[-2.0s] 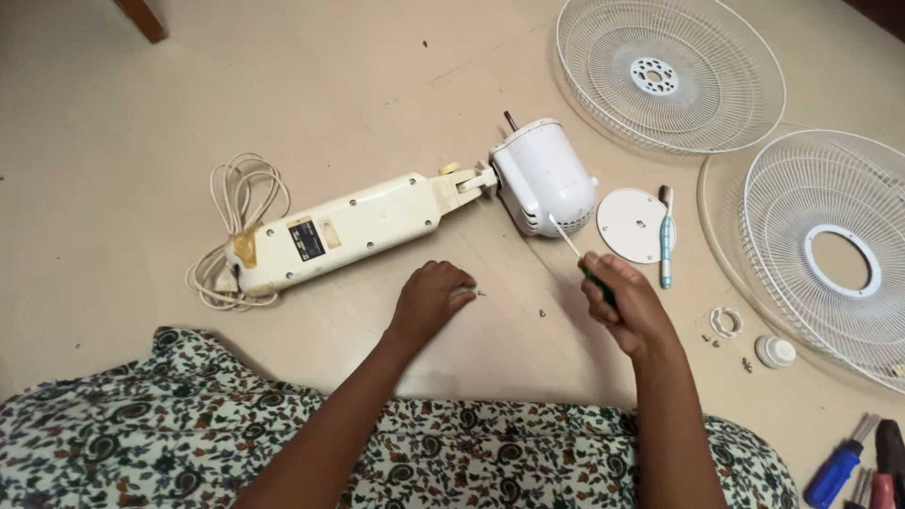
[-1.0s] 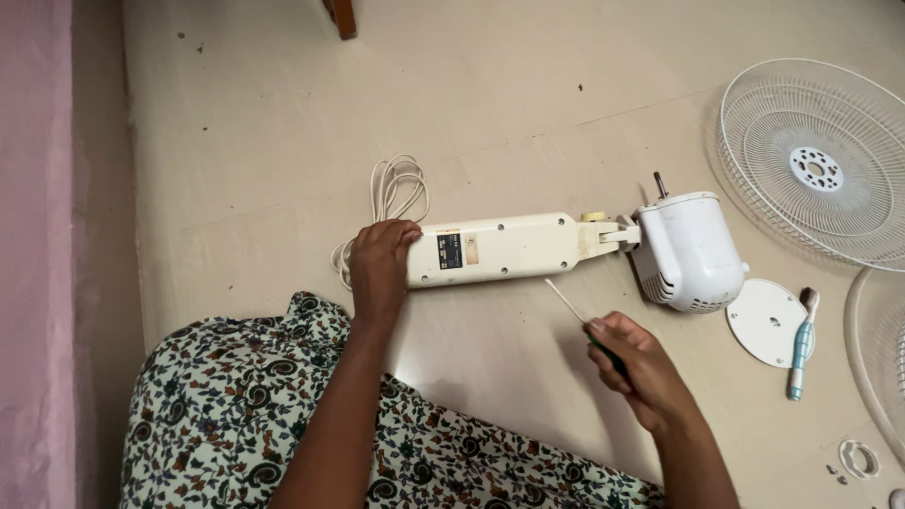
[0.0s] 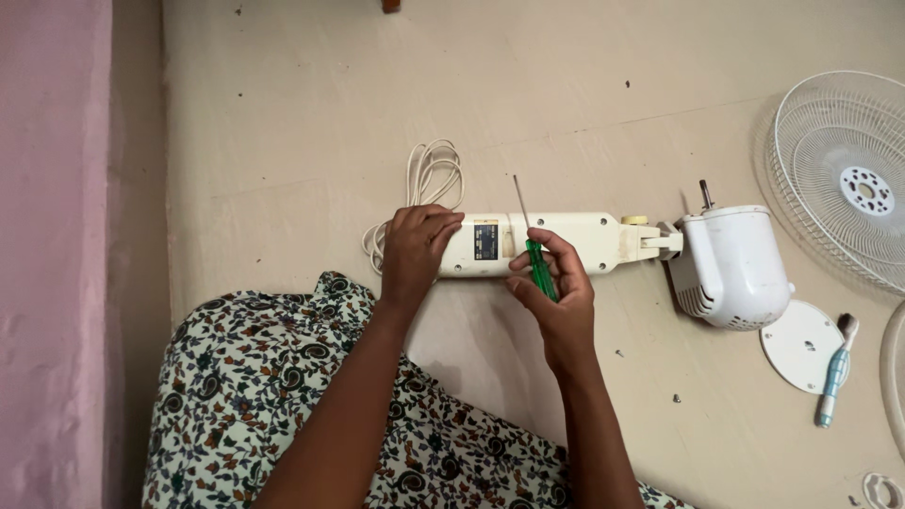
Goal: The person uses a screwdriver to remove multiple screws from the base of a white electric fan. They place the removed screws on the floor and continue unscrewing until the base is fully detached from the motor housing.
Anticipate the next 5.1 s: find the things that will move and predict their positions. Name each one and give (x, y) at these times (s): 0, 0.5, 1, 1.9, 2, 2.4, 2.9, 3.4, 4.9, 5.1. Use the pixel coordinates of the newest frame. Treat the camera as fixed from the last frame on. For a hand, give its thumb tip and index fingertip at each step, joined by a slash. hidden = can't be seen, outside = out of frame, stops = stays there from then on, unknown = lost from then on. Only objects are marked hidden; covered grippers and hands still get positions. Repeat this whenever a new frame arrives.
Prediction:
green-handled screwdriver: (533, 246) (531, 252) (538, 258) (504, 251) (502, 251) (499, 244) (467, 212) hidden (468, 211) (468, 211)
right hand: (514, 281)/(531, 234) (518, 282)/(529, 239) (529, 271)/(532, 244) (502, 258)/(510, 252) (498, 257)/(507, 251) (496, 247)/(505, 244) (478, 209)/(485, 201) (471, 205)/(467, 180) (487, 186)/(485, 180) (488, 187)/(492, 183)

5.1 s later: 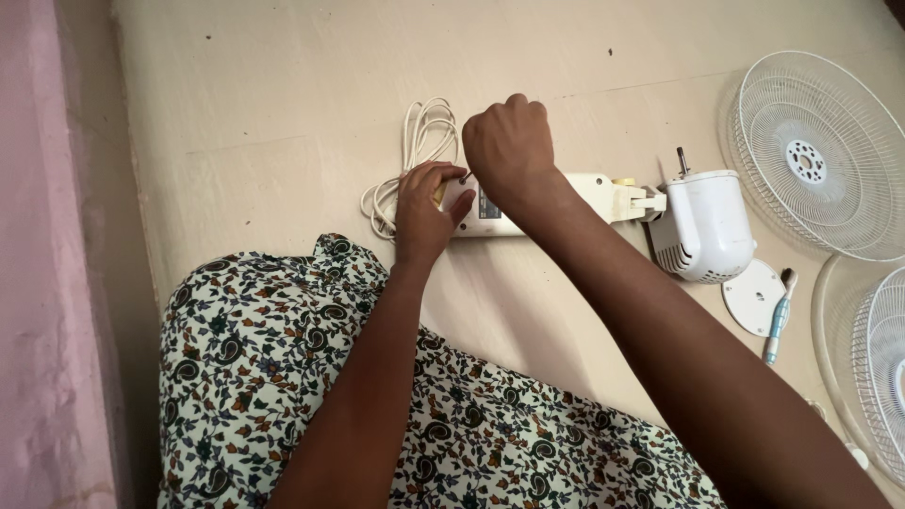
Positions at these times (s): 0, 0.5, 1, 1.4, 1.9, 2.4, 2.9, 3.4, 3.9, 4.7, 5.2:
right hand: (492, 146)/(495, 142) (478, 153)/(480, 131) (480, 152)/(481, 126) (491, 145)/(487, 133) (495, 146)/(496, 139) (497, 144)/(499, 149) (496, 147)/(499, 148) (485, 153)/(486, 147) (488, 150)/(488, 147) (485, 151)/(488, 138) (487, 151)/(488, 148)

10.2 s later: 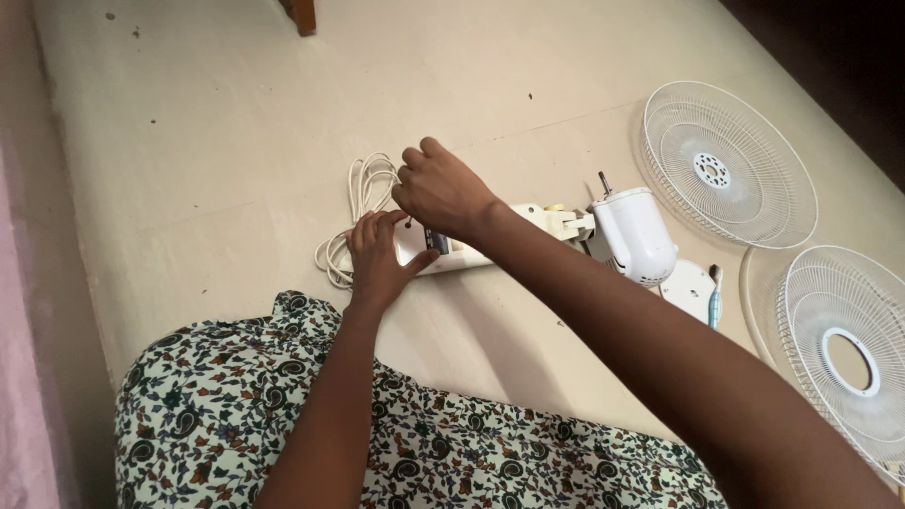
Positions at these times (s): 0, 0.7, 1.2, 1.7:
right hand: (413, 200)/(423, 199) (426, 207)/(428, 203) (413, 212)/(414, 209) (430, 218)/(436, 209)

